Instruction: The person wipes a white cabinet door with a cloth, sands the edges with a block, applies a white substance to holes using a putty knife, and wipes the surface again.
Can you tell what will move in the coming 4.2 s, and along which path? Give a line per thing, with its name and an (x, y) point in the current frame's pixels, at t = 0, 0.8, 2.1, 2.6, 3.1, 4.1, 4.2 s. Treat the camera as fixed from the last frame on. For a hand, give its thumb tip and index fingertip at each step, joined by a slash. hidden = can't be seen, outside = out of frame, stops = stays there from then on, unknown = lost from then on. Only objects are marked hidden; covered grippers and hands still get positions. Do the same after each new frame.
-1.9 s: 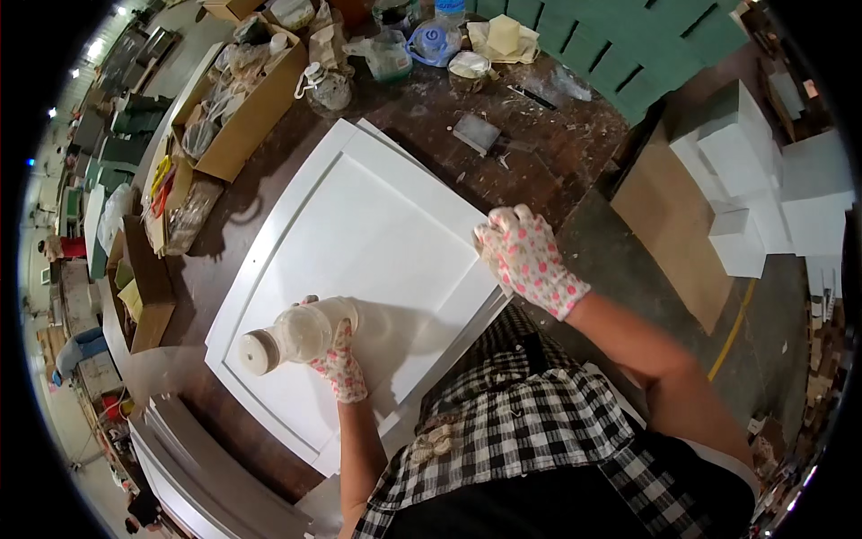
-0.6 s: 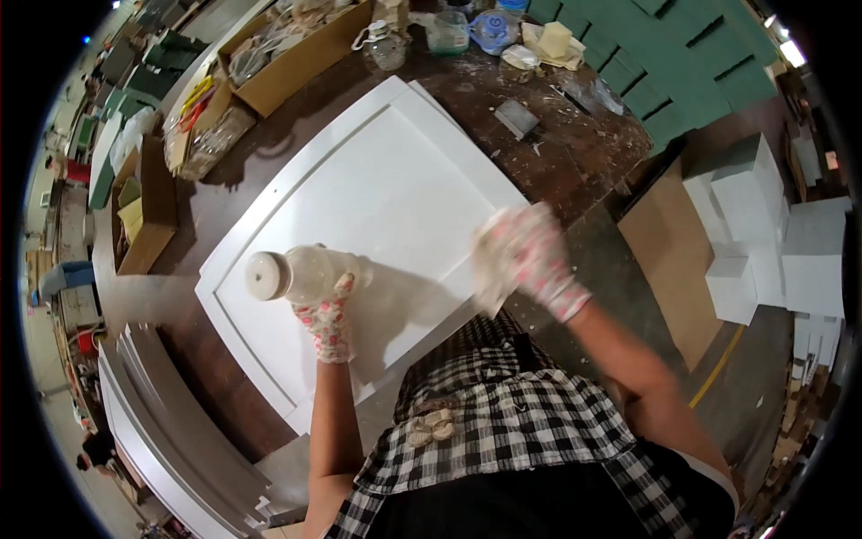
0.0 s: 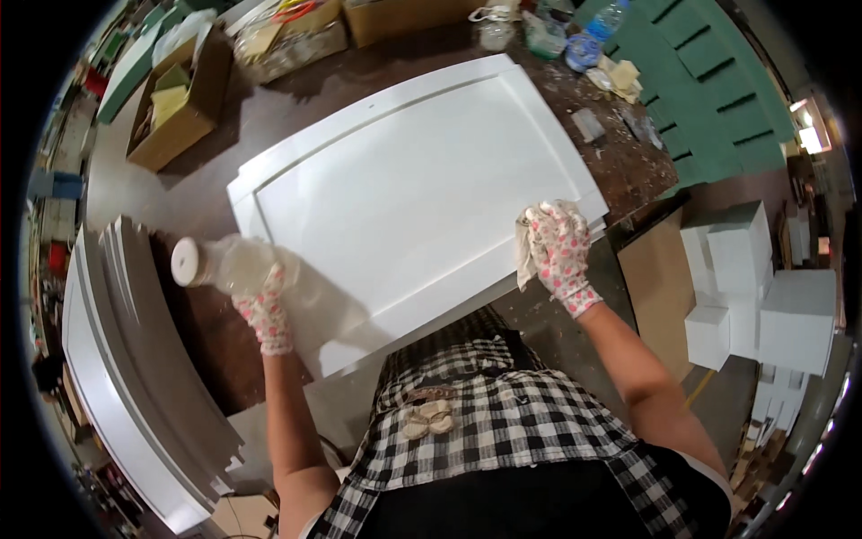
clear bottle with white cap: (234, 265) (267, 262) (175, 282) stops
beige wiping cloth: (531, 243) (523, 271) (372, 340) (560, 227) (614, 194) (493, 268) (494, 269)
pale yellow sponge: (624, 75) (624, 75) (624, 75) (624, 75) (624, 75) (629, 96) (627, 98)
white cabinet door: (415, 205) (415, 205) (415, 205) (415, 205) (447, 218) (404, 218) (404, 218)
left hand: (276, 269)/(257, 255) (330, 260)/(290, 236) (265, 305)/(236, 306) (305, 267)/(275, 252) (298, 283)/(273, 265) (486, 260)/(465, 241) (488, 262)/(469, 243)
right hand: (523, 237)/(529, 218) (519, 270)/(518, 245) (380, 364)/(354, 352) (566, 220)/(569, 206) (626, 186)/(624, 180) (620, 101)/(644, 88) (618, 104)/(644, 90)

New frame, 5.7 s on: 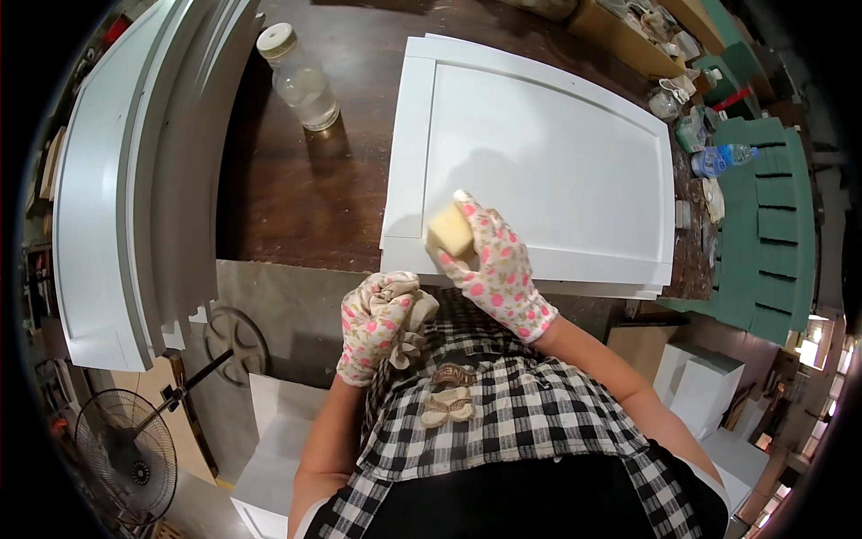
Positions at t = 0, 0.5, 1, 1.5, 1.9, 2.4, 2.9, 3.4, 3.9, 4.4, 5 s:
beige wiping cloth: (408, 313) (400, 301) (400, 299) (431, 293) (479, 287) (470, 283) (476, 285) (497, 286) stops
pale yellow sponge: (450, 229) (438, 224) (538, 225) (622, 237) (655, 242) (643, 240) (632, 249) (642, 251) (630, 224) (627, 267) (613, 108)
left hand: (403, 300)/(408, 280) (397, 286)/(405, 267) (401, 287)/(410, 270) (435, 277)/(446, 263) (483, 273)/(492, 263) (471, 273)/(480, 260) (480, 277)/(487, 264) (501, 279)/(508, 267) stops
right hand: (441, 251)/(466, 194) (427, 245)/(450, 191) (514, 234)/(543, 201) (612, 242)/(636, 222) (648, 243)/(667, 231) (629, 248)/(651, 229) (617, 258)/(643, 230) (623, 260)/(645, 230) (622, 246)/(621, 201) (619, 284)/(617, 241) (612, 124)/(603, 91)

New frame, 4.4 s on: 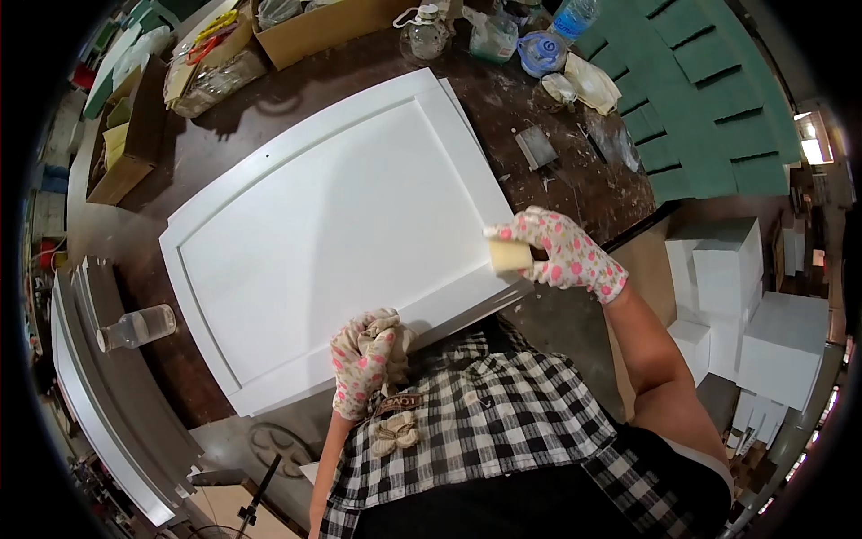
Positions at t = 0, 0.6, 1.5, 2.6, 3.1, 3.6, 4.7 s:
beige wiping cloth: (389, 345) (394, 345) (406, 106) (358, 325) (198, 393) (195, 341) (170, 319)
pale yellow sponge: (510, 255) (416, 88) (569, 229) (409, 159) (427, 147) (459, 133) (534, 115)
white cabinet door: (342, 240) (342, 240) (342, 240) (342, 240) (323, 251) (326, 250) (353, 269)
left hand: (384, 332)/(391, 317) (391, 334)/(398, 318) (415, 100)/(401, 69) (388, 355)/(391, 334) (207, 388)/(199, 381) (198, 344)/(191, 333) (174, 313)/(171, 300)
right hand: (527, 265)/(490, 229) (434, 98)/(400, 75) (584, 230)/(572, 196) (417, 162)/(415, 121) (438, 147)/(437, 118) (469, 133)/(471, 110) (554, 114)/(554, 99)

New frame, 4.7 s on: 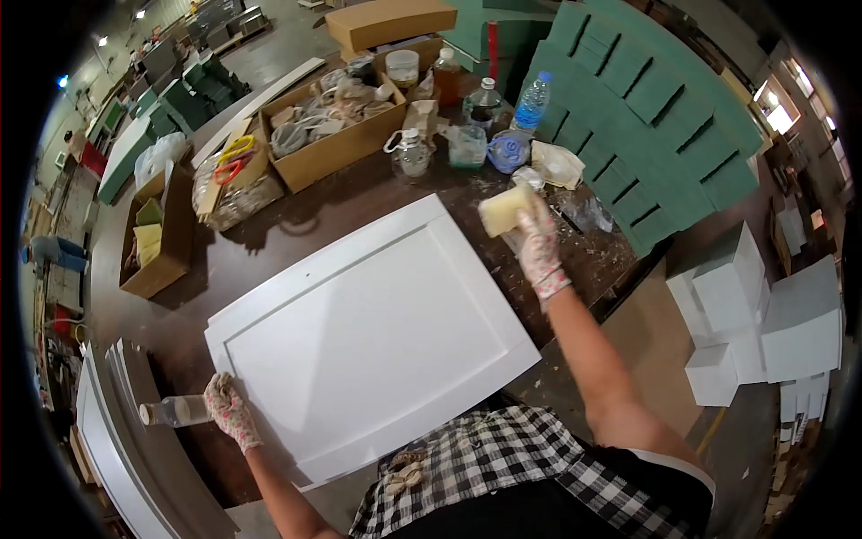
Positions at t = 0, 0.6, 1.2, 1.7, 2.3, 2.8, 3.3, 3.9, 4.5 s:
beige wiping cloth: (221, 391) (218, 399) (227, 380) (213, 375) (211, 386) (221, 417) (255, 507) (302, 356) (480, 257)
pale yellow sponge: (505, 212) (562, 153) (552, 160) stops
white cabinet door: (370, 340) (360, 348) (373, 338) (343, 360) (328, 363) (321, 358) (312, 359) (280, 368) (325, 346)
left hand: (224, 386)/(220, 376) (216, 395)/(210, 385) (230, 379)/(224, 373) (228, 375)/(219, 363) (228, 392)/(219, 372) (241, 424)/(230, 404) (250, 507)/(237, 501) (225, 428)/(205, 409) (231, 402)/(214, 394)
right hand: (520, 211)/(521, 191) (557, 160)/(570, 140) (363, 244)/(352, 219) (282, 291)/(279, 277) (281, 286)/(271, 274) (279, 282)/(270, 272) (275, 270)/(267, 263) (296, 339)/(284, 316) (482, 219)/(480, 210)

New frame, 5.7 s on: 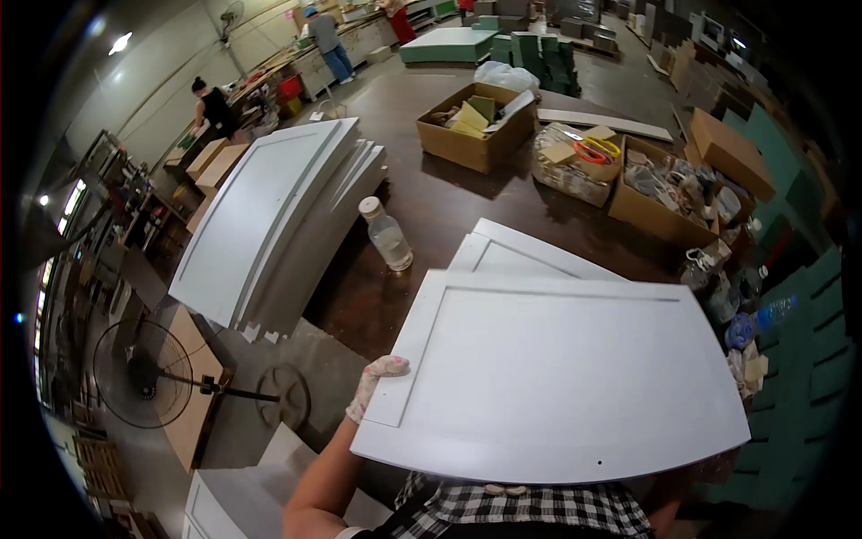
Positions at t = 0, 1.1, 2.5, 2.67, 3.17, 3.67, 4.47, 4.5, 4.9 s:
beige wiping cloth: hidden (634, 308) (646, 430) (641, 430) (624, 370) (576, 270) (585, 266) (582, 264) (571, 263)
gray sanding block: (702, 388) (702, 388) (702, 388) (702, 388) (702, 388) (691, 373) (636, 367) (633, 371) (630, 401)
white cabinet door: (550, 375) (251, 205) (289, 181) stops
white cabinet door: (525, 260) (525, 260) (551, 348) (557, 350) (560, 343) (560, 343) (559, 347) (558, 346) (551, 343)
left hand: (394, 360)/(417, 357) (181, 276)/(194, 267) (432, 342)/(417, 308) (429, 342)/(415, 309) (583, 362)/(580, 321) (576, 274)/(579, 247) (585, 281)/(578, 246) (585, 281)/(577, 246) (573, 279)/(570, 244)
right hand: (714, 378)/(722, 362) (653, 292)/(654, 269) (666, 413)/(670, 406) (662, 419)/(672, 410) (642, 379)/(660, 345) (682, 379)/(697, 363) (627, 397)/(630, 373) (629, 390)/(633, 365) (618, 418)/(637, 390)

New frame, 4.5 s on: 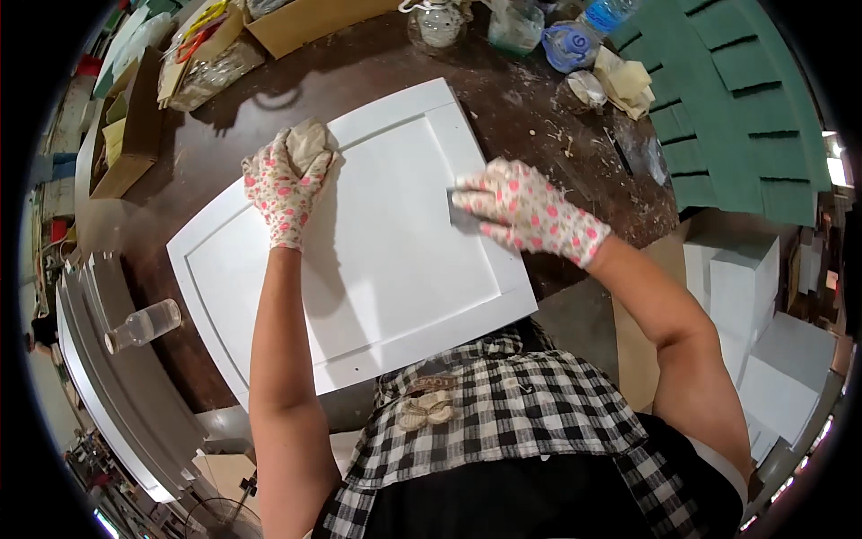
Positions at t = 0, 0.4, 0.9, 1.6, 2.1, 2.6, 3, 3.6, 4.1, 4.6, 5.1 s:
beige wiping cloth: (307, 144) (295, 156) (288, 163) (281, 157) (281, 144) (301, 138) (190, 298) (204, 298) (199, 303) (197, 307) (199, 300)
gray sanding block: (467, 206) (495, 240) (468, 163) (515, 300) (477, 327) (366, 357) (441, 321) (284, 395) (304, 386) (494, 310) (252, 384)
white cabinet door: (368, 240) (359, 245) (347, 248) (347, 246) (355, 245) (348, 248) (318, 270) (294, 266) (289, 275) (304, 283) (297, 275)
left hand: (326, 157)/(285, 134) (312, 168)/(275, 142) (306, 175)/(270, 148) (296, 168)/(261, 145) (297, 156)/(261, 137) (312, 151)/(277, 122) (187, 294)/(172, 273) (212, 304)/(185, 287) (205, 312)/(180, 297) (199, 309)/(179, 296) (200, 305)/(181, 291)
right hand: (483, 229)/(461, 201) (498, 266)/(491, 227) (466, 182)/(460, 142) (515, 322)/(515, 290) (472, 337)/(468, 327) (371, 371)/(349, 359) (448, 335)/(438, 318) (303, 403)/(274, 404) (312, 390)/(288, 389) (494, 320)/(494, 291) (266, 399)/(254, 378)

